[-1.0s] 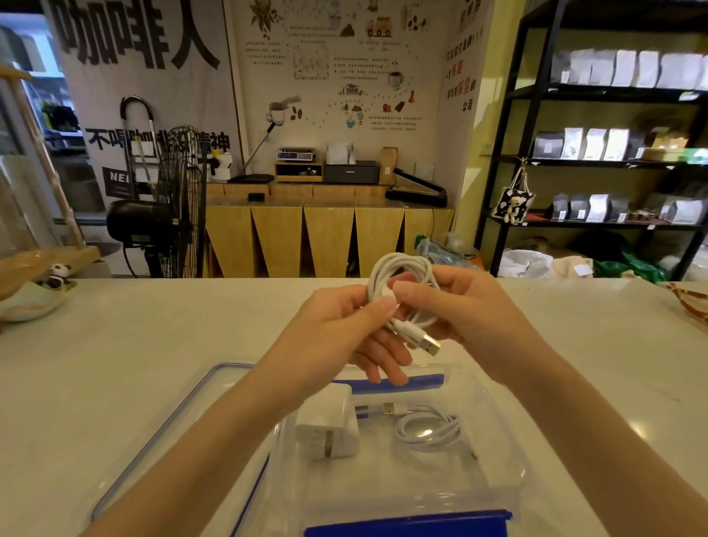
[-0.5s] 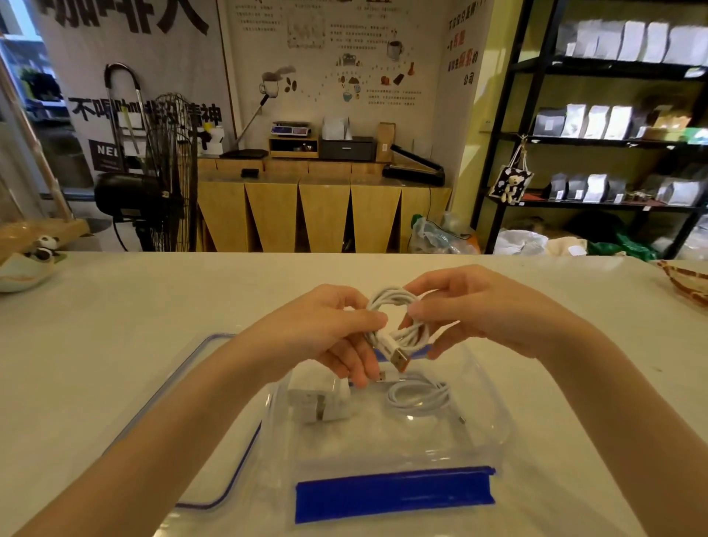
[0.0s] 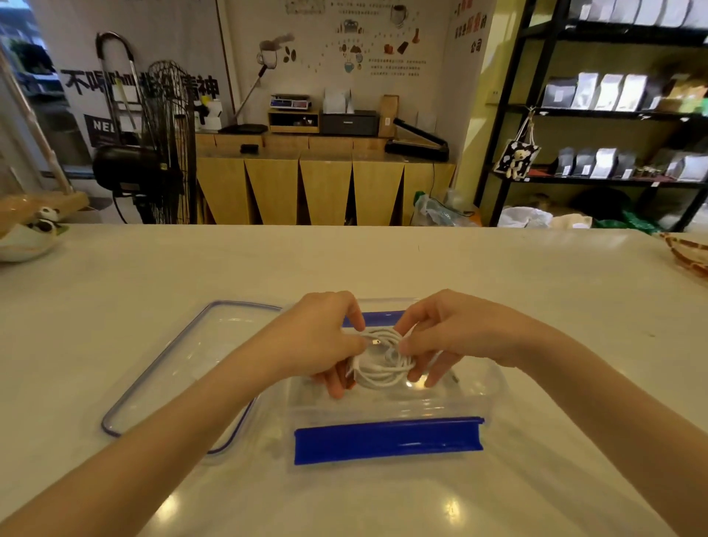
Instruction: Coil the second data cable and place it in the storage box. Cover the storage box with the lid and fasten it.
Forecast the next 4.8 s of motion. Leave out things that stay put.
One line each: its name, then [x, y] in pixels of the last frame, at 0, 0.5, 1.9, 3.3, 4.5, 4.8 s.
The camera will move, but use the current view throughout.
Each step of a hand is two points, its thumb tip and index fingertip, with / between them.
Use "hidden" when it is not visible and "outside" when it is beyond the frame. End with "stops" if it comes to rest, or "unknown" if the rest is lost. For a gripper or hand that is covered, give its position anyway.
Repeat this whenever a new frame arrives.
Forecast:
coiled white USB cable: [381, 358] [372, 384] [368, 392] stops
clear plastic lid with blue rim: [197, 371] [197, 371] [209, 370] [386, 340] [383, 348] [381, 348]
left hand: [375, 339]/[372, 331] [372, 372]/[372, 368] [140, 375]/[135, 354] [353, 410]/[367, 365] [366, 455]/[371, 374] [364, 419]/[373, 373]
right hand: [394, 353]/[387, 350] [370, 385]/[382, 385] [282, 305]/[280, 300] [463, 311]/[461, 283] [422, 447]/[396, 373] [425, 409]/[399, 373]

